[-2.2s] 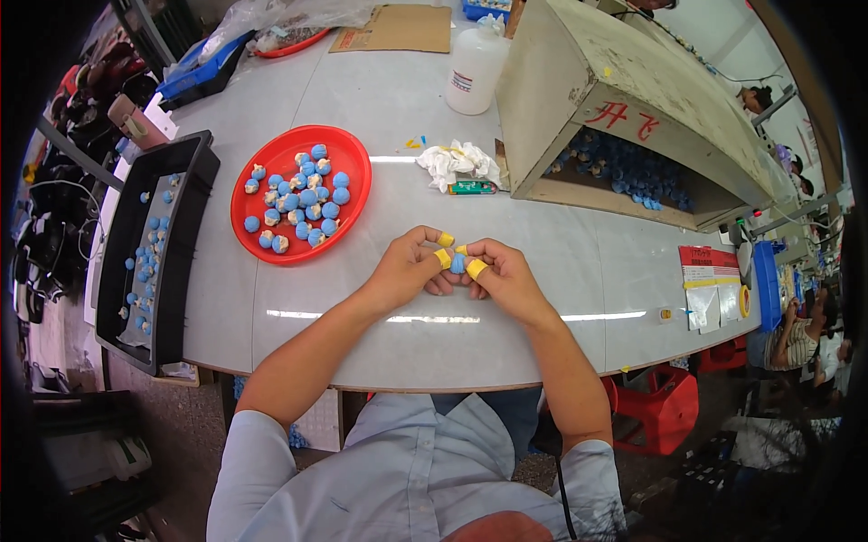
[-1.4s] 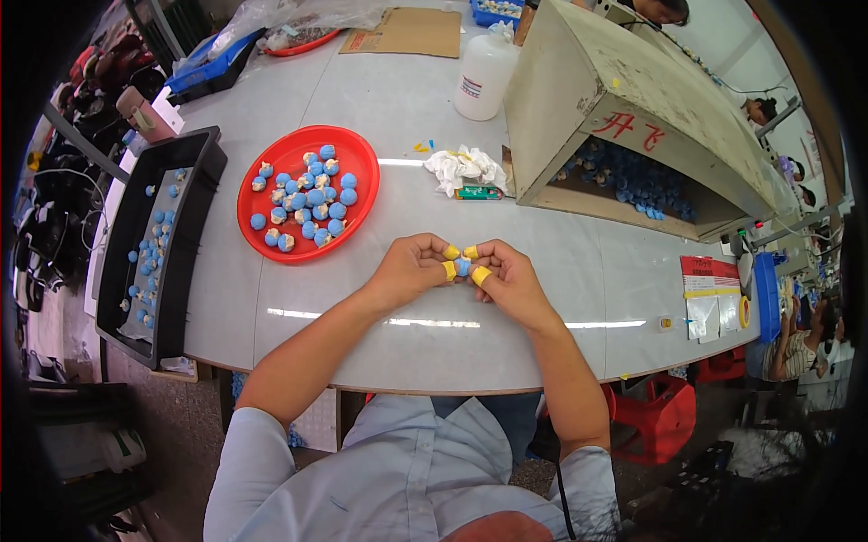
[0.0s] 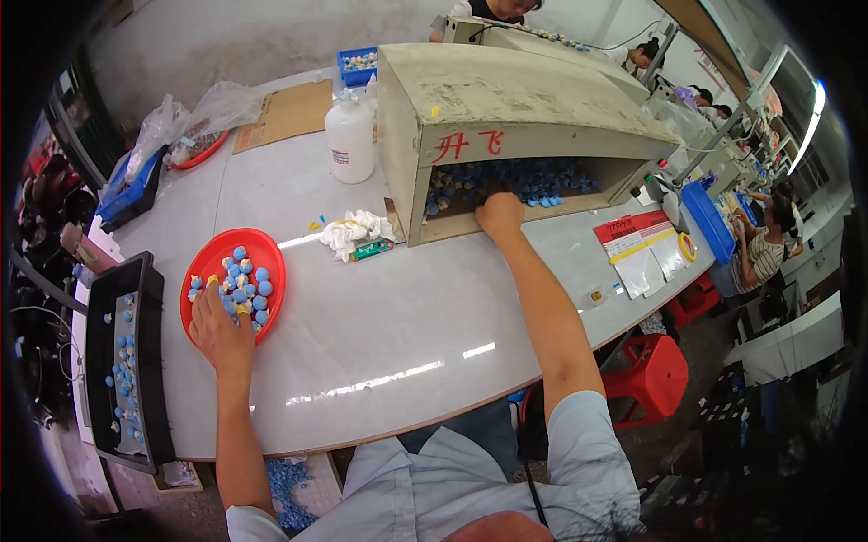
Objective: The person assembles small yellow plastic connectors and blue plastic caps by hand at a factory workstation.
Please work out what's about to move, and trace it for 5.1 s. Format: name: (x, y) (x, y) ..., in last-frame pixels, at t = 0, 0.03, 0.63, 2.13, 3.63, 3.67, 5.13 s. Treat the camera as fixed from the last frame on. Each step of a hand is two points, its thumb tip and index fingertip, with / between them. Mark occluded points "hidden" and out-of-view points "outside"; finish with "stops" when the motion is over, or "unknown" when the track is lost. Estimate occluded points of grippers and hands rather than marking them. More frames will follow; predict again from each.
small glue bottle with blue nozzle: (594, 297) (594, 297) (594, 297) (442, 358) (434, 366) (433, 366) (602, 303)
blue and cream toy head: hidden hidden (406, 317) (404, 346) (403, 346) (402, 346) (393, 327)
left hand: (233, 310)/(216, 281) (234, 309)/(216, 279) (406, 314)/(405, 307) (402, 345)/(407, 336) (396, 345)/(402, 338) (396, 345)/(402, 338) (392, 328)/(394, 320)
right hand: (485, 205)/(493, 188) (483, 205)/(492, 188) (413, 330)/(413, 294) (437, 358)/(443, 344) (429, 364)/(435, 352) (428, 365)/(435, 353) (611, 298)/(625, 296)

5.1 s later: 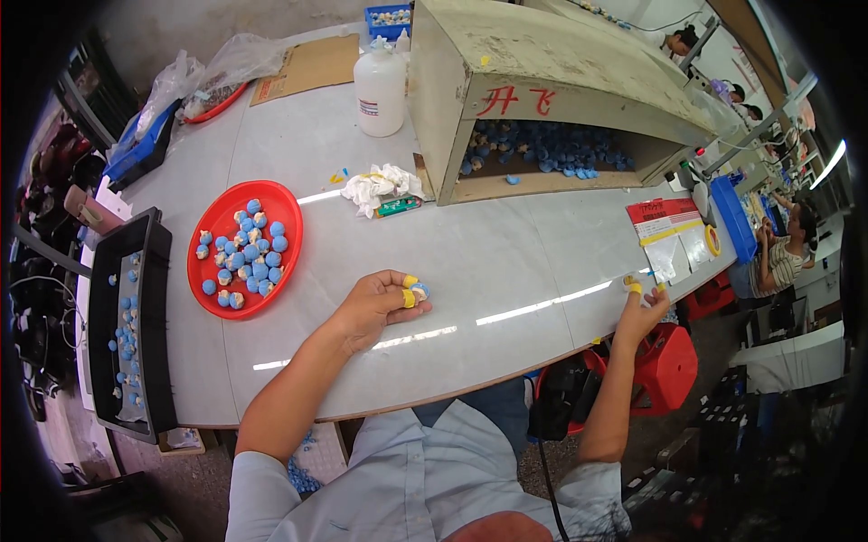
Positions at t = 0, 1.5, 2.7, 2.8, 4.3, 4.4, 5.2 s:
left hand: (417, 292)/(419, 284) (415, 280)/(408, 269) (412, 279)/(417, 269) (413, 279)/(416, 270) (408, 266)/(415, 279) (408, 267)/(413, 278) (420, 277)/(420, 281)
right hand: (639, 282)/(654, 282) (432, 267)/(422, 262) (431, 279)/(430, 262) (431, 279)/(430, 262) (418, 275)/(425, 282) (420, 271)/(427, 282) (429, 270)/(435, 284)

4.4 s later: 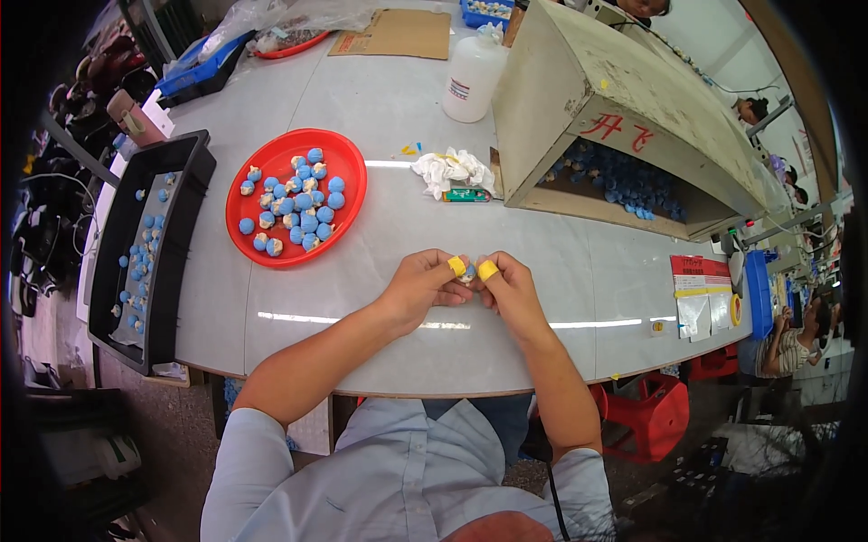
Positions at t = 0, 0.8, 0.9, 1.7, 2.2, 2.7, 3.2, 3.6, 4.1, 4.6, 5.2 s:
blue and cream toy head: hidden hidden hidden hidden hidden hidden hidden hidden hidden (513, 236) (457, 276)
left hand: (465, 257)/(465, 270) (473, 270)/(471, 274) (473, 270)/(471, 274) (467, 256)/(465, 247) (458, 275)/(459, 267) (456, 272)/(457, 260) (455, 274)/(456, 265) (463, 267)/(458, 255) (324, 205)/(307, 172) (440, 252)/(433, 222) (460, 275)/(463, 267)
right hand: (476, 265)/(478, 277) (483, 265)/(485, 281) (483, 264)/(485, 281) (485, 261)/(477, 251) (476, 271)/(475, 267) (476, 271)/(474, 258) (476, 271)/(472, 266) (475, 268)/(471, 254) (558, 194)/(564, 177) (512, 245)/(528, 211) (643, 325)/(675, 335)

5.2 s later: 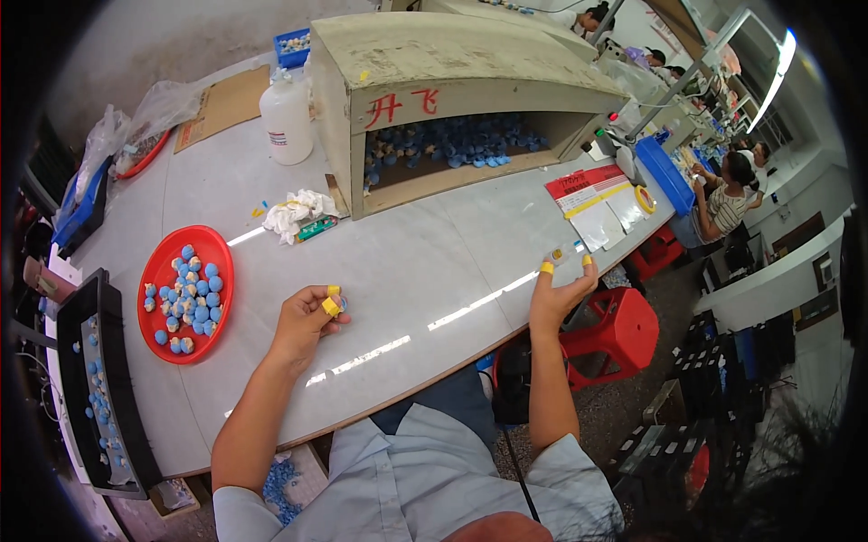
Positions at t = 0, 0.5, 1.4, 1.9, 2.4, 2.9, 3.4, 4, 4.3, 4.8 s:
small glue bottle with blue nozzle: (557, 256) (469, 260) (399, 330) (395, 338) (396, 339) (394, 340) (479, 274) (577, 254) (556, 248) (556, 248)
blue and cream toy head: (339, 304) (351, 312) (362, 329) (359, 326) (358, 325) (355, 322) (352, 318) (347, 313) stops
left hand: (340, 302)/(341, 293) (350, 313)/(349, 298) (363, 337)/(365, 321) (360, 328)/(360, 316) (359, 329)/(359, 316) unknown
right hand: (541, 262)/(579, 255) (461, 265)/(469, 250) (389, 330)/(394, 314) (387, 336)/(391, 323) (384, 336)/(388, 322) (382, 338)/(387, 324) (468, 279)/(476, 261) (570, 250)/(597, 244) (480, 192)/(480, 178) (426, 191)/(424, 165)

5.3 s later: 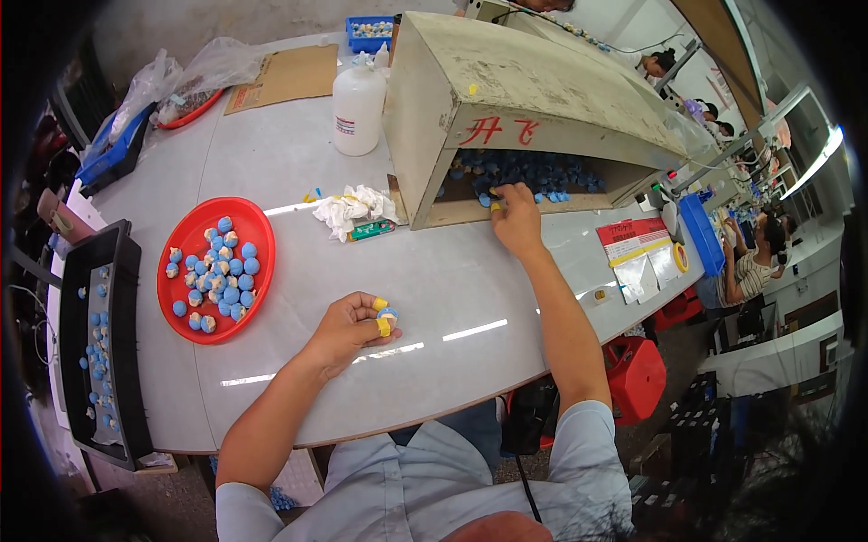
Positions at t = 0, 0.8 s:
left hand: (393, 321)/(388, 308) (386, 302)/(379, 290)
right hand: (501, 206)/(500, 190) (407, 314)/(407, 310)

